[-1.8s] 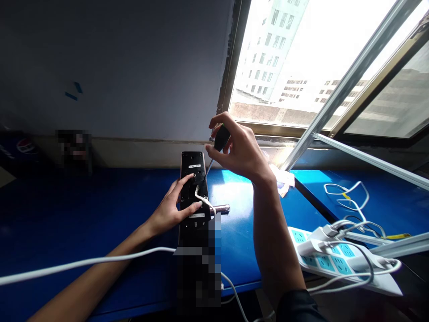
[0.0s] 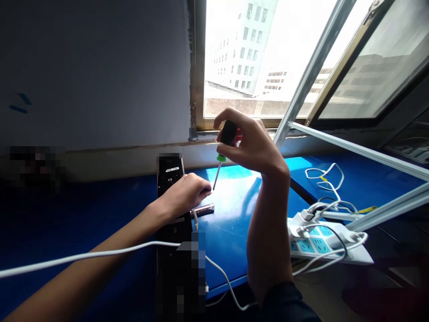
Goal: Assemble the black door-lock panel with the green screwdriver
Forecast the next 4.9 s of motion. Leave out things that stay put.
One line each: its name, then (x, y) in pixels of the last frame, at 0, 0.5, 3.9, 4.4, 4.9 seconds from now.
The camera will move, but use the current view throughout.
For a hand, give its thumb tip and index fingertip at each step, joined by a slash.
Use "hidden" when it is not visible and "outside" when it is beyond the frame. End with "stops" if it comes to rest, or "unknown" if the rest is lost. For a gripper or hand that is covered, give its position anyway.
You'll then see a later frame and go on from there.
green and black screwdriver: (224, 148) (240, 162) hidden hidden (204, 217)
left hand: (210, 192)/(207, 200) (218, 200)/(220, 205) (188, 216)/(188, 199) (188, 216)/(189, 199) (186, 214)/(182, 192)
right hand: (223, 148)/(214, 132) (238, 163)/(231, 151) unknown

